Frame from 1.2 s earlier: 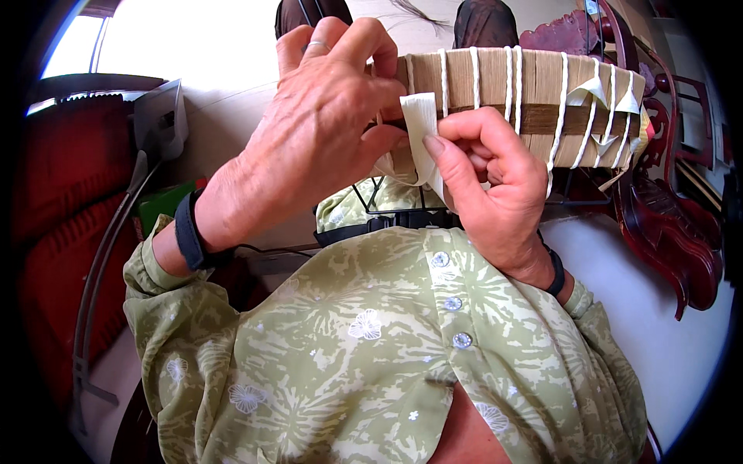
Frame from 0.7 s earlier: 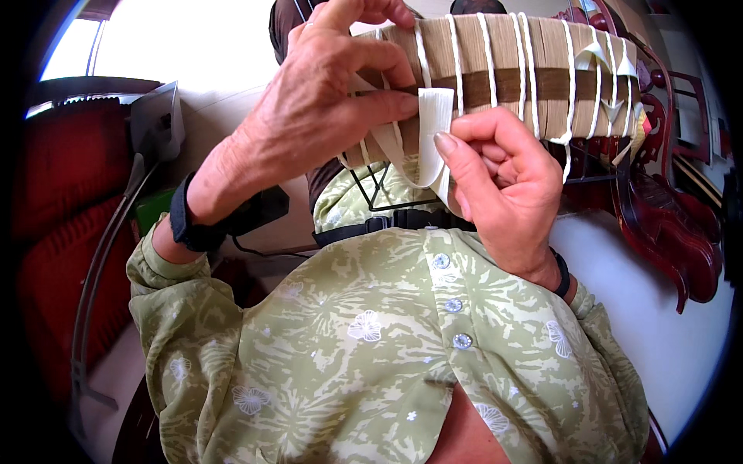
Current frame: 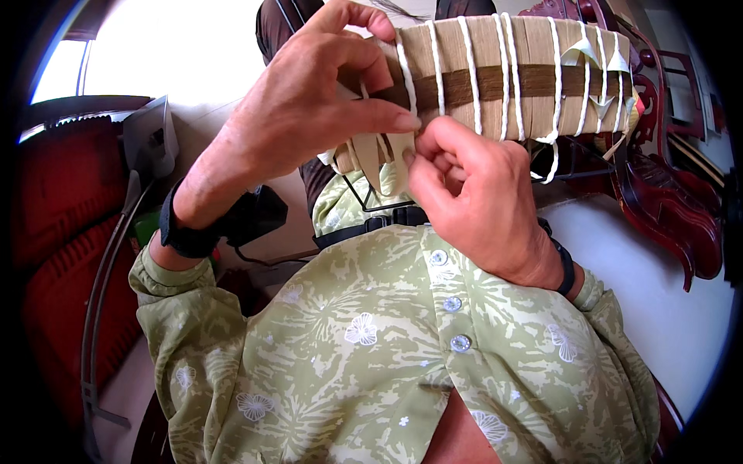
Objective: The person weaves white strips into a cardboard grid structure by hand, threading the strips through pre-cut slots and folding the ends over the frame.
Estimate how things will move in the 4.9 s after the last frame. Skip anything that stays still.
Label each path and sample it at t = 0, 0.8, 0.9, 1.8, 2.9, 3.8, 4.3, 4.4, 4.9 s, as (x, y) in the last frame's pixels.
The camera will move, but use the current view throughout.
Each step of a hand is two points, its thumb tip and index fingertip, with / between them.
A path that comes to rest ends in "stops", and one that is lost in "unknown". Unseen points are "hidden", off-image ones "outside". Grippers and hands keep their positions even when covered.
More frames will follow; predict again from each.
tan woven panel with white cords on a wire frame: (482, 86) (481, 86) (479, 87) (478, 105) (460, 99) (472, 92) outside outside outside
long white flat strip: (399, 157) (404, 145) (404, 156) (401, 155) (410, 159) (414, 163) (470, 41) outside outside
left hand: (403, 128)/(368, 102) (412, 113)/(372, 102) (416, 134)/(378, 107) (368, 90)/(370, 86) (363, 53)/(369, 40) (455, 80)/(399, 74) outside outside outside
right hand: (421, 152)/(433, 157) (429, 150)/(430, 140) (427, 149)/(429, 136) (420, 155)/(436, 168) (469, 69)/(468, 58) (498, 70)/(499, 60) outside (635, 6)/outside outside

